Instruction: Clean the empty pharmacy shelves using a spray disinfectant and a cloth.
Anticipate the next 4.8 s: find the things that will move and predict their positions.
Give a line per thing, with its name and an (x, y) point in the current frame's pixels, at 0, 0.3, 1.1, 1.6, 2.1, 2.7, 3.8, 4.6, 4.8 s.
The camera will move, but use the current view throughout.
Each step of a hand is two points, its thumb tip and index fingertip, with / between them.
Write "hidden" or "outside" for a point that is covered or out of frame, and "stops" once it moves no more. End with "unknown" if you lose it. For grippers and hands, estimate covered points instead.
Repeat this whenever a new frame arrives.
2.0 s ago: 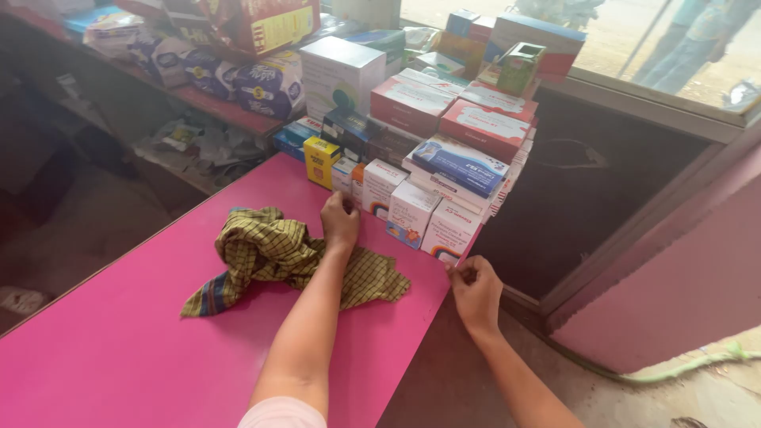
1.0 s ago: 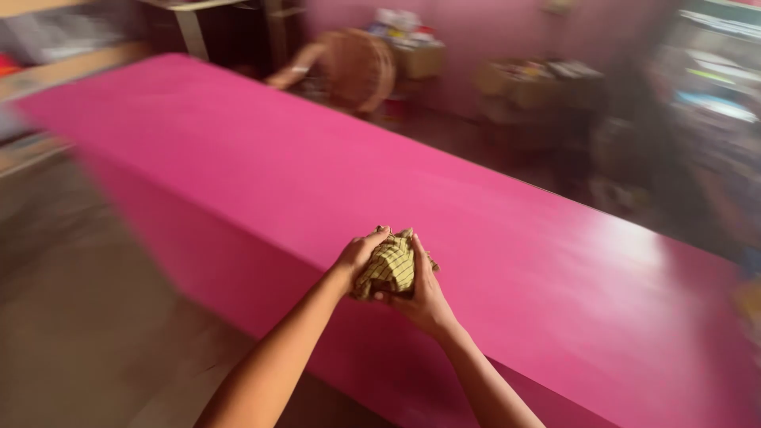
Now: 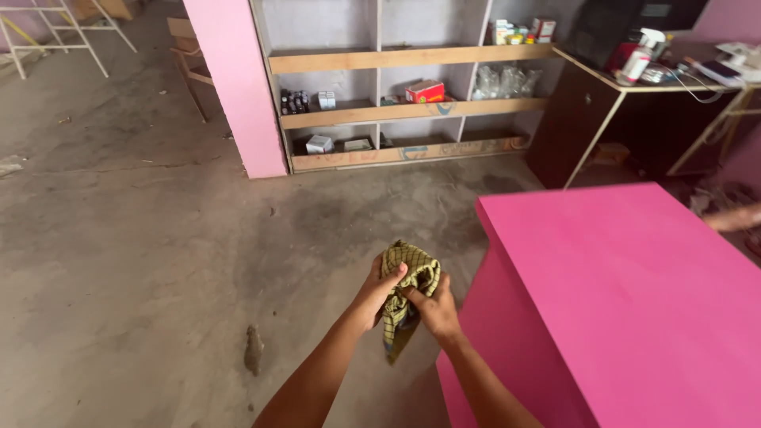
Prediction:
green checkered cloth: (407, 283) (366, 220) (410, 159) (489, 143) (508, 112) (516, 81) (557, 136) (462, 95) (440, 75)
spray bottle with pink and white label: (637, 59) (637, 59) (637, 59) (637, 59) (637, 59) hidden (588, 89) (512, 26) (494, 15)
left hand: (404, 263)/(392, 251) (360, 196)/(356, 194) (404, 129)/(406, 125) (489, 110)/(491, 114) (501, 81)/(503, 90) (524, 66)/(516, 57) (560, 118)/(559, 108) (464, 74)/(477, 77) (448, 62)/(457, 64)
right hand: (406, 288)/(428, 274) (360, 213)/(371, 199) (406, 138)/(419, 134) (491, 114)/(502, 114) (499, 98)/(518, 77) (518, 69)/(527, 57) (587, 118)/(598, 114) (509, 22)/(509, 15) (490, 2)/outside

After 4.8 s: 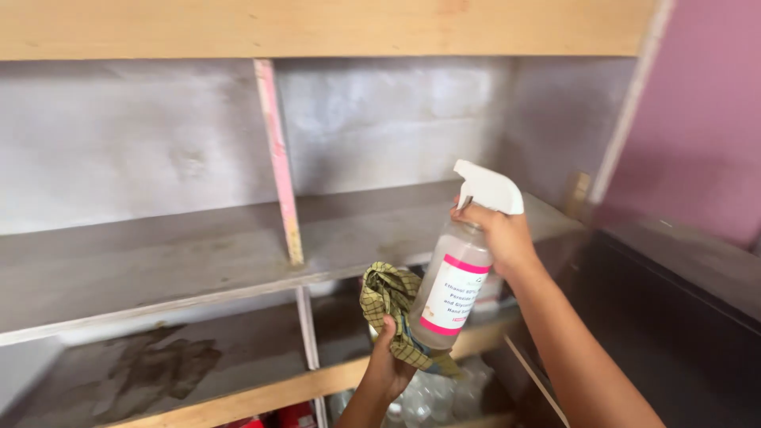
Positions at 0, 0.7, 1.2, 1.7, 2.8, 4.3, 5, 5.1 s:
green checkered cloth: (392, 307) (347, 267) (339, 275) (348, 261) (425, 282) (360, 359) (345, 371) (343, 374)
spray bottle with pink and white label: (458, 271) (428, 217) (421, 230) (426, 222) (509, 255) (431, 319) (409, 325) (409, 327)
left hand: (383, 315)/(413, 306) (382, 266)/(342, 260) (368, 275)/(344, 267) (371, 260)/(378, 255) (442, 286)/(457, 281) (373, 356)/(388, 344) (359, 370)/(378, 357) (357, 372)/(376, 359)
right hand: (463, 212)/(462, 196) (426, 177)/(416, 167) (419, 183)/(419, 170) (425, 174)/(424, 170) (512, 203)/(509, 197) (412, 257)/(410, 257) (387, 273)/(385, 270) (387, 275)/(383, 270)

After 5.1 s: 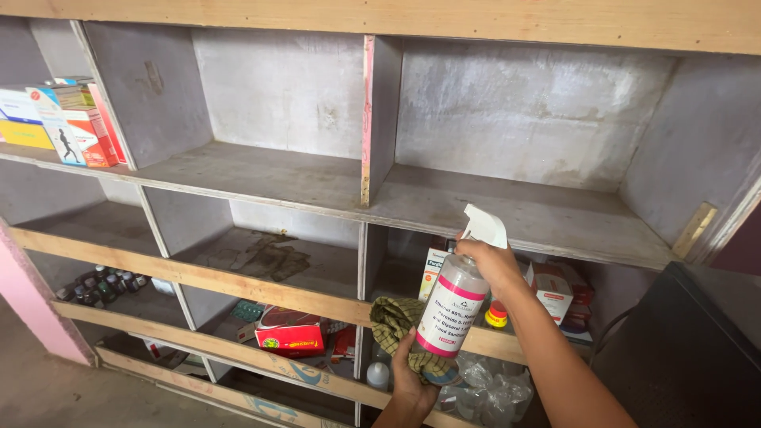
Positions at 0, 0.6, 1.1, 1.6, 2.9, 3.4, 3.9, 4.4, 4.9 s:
green checkered cloth: (397, 327) (443, 328) (480, 331) (522, 315) (565, 279) (579, 287) (546, 337) (541, 309) (600, 289)
spray bottle with pink and white label: (458, 295) (504, 304) (545, 308) (593, 295) (637, 263) (651, 279) (609, 331) (604, 295) (709, 281)
left hand: (409, 330)/(432, 329) (453, 332)/(480, 333) (491, 335)/(519, 336) (532, 318)/(564, 325) (571, 279)/(602, 291) (584, 289)/(619, 308) (551, 338)/(583, 356) (549, 313)/(581, 324) (604, 288)/(634, 298)
right hand: (461, 247)/(459, 243) (514, 255)/(518, 241) (555, 263)/(558, 256) (610, 248)/(615, 240) (667, 216)/(677, 209) (693, 231)/(708, 228) (634, 286)/(639, 285) (620, 250)/(627, 247) outside

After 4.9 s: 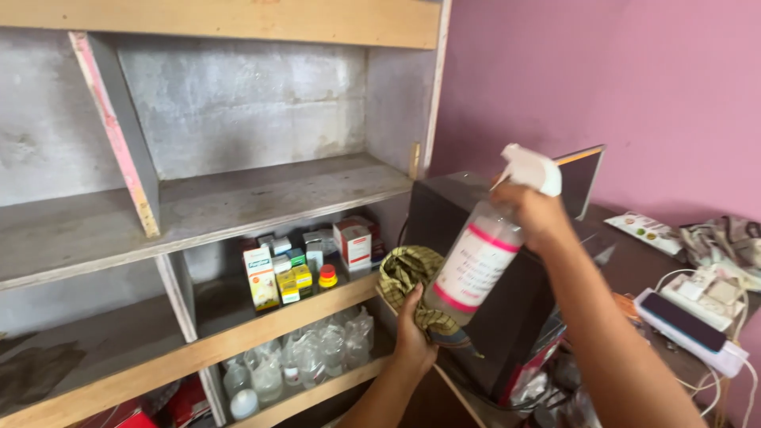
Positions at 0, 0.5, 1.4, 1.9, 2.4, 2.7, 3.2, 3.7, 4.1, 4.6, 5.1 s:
green checkered cloth: (411, 285) (458, 245) (374, 249) (449, 220) (371, 233) (376, 216) (387, 198) (186, 280) (343, 232) (317, 264) (236, 221)
spray bottle with pink and white label: (483, 250) (582, 189) (604, 260) hidden hidden hidden hidden hidden hidden hidden hidden
left hand: (416, 286)/(436, 279) (460, 244)/(470, 242) (344, 242)/(378, 242) (304, 252)/(283, 209) (318, 182)/(318, 150) (214, 198)/(227, 167) (147, 200)/(137, 177) (140, 206)/(128, 177) (113, 219)/(98, 199) (101, 216)/(93, 207) (119, 217)/(111, 196)
right hand: (498, 193)/(498, 180) (595, 121)/(607, 123) (377, 266)/(370, 225) (427, 215)/(442, 194) (352, 248)/(356, 231) (347, 228)/(354, 212) (379, 198)/(382, 189) (209, 292)/(195, 275) (322, 245)/(321, 219) (321, 281)/(313, 262) (221, 197)/(218, 192)

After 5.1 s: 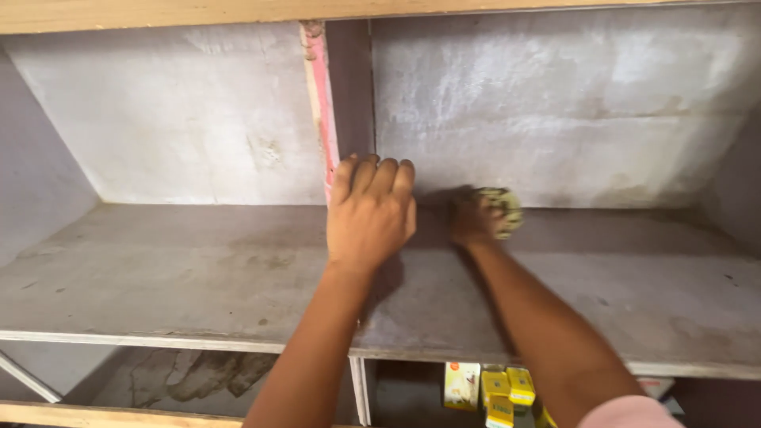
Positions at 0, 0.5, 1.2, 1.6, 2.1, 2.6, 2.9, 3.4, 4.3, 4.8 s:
green checkered cloth: (490, 212) (411, 264) (463, 160) (411, 100) (405, 262) (459, 95) (695, 118) (436, 139) (575, 205) (610, 153)
left hand: (404, 191)/(404, 167) (396, 195)/(395, 162) (346, 163)/(326, 117) (373, 167)/(357, 120) (422, 175)/(372, 111) (428, 193)/(437, 130) (422, 175)/(420, 122) (431, 179)/(428, 124) (427, 189)/(434, 137) (428, 192)/(426, 141)
right hand: (485, 181)/(480, 175) (357, 240)/(359, 229) (464, 163)/(457, 127) (355, 110)/(363, 73) (379, 243)/(390, 191) (473, 125)/(455, 99) (642, 118)/(658, 98) (438, 169)/(443, 148) (554, 212)/(571, 201) (612, 162)/(614, 154)

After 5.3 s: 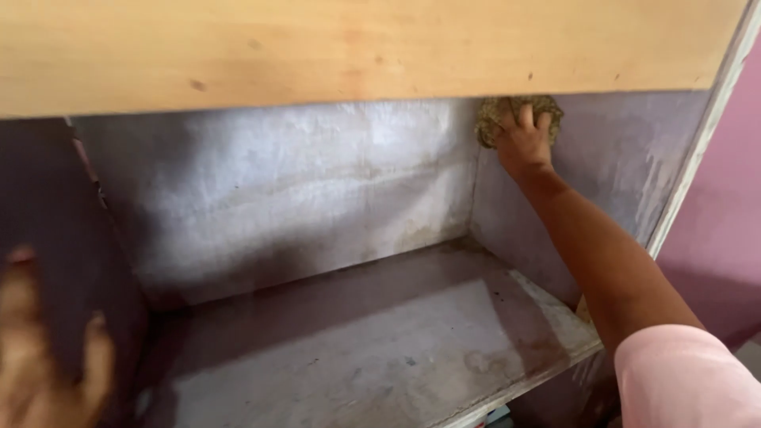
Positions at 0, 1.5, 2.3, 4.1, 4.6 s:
green checkered cloth: (516, 121) (233, 362) (386, 303) (632, 133) (545, 249)
left hand: (81, 328)/(33, 299) (104, 269)/(85, 223) (95, 265)/(65, 222) unknown
right hand: (505, 141)/(498, 127) (236, 410)/(240, 366) (414, 262)/(407, 265) (586, 152)/(570, 132) (539, 250)/(531, 239)

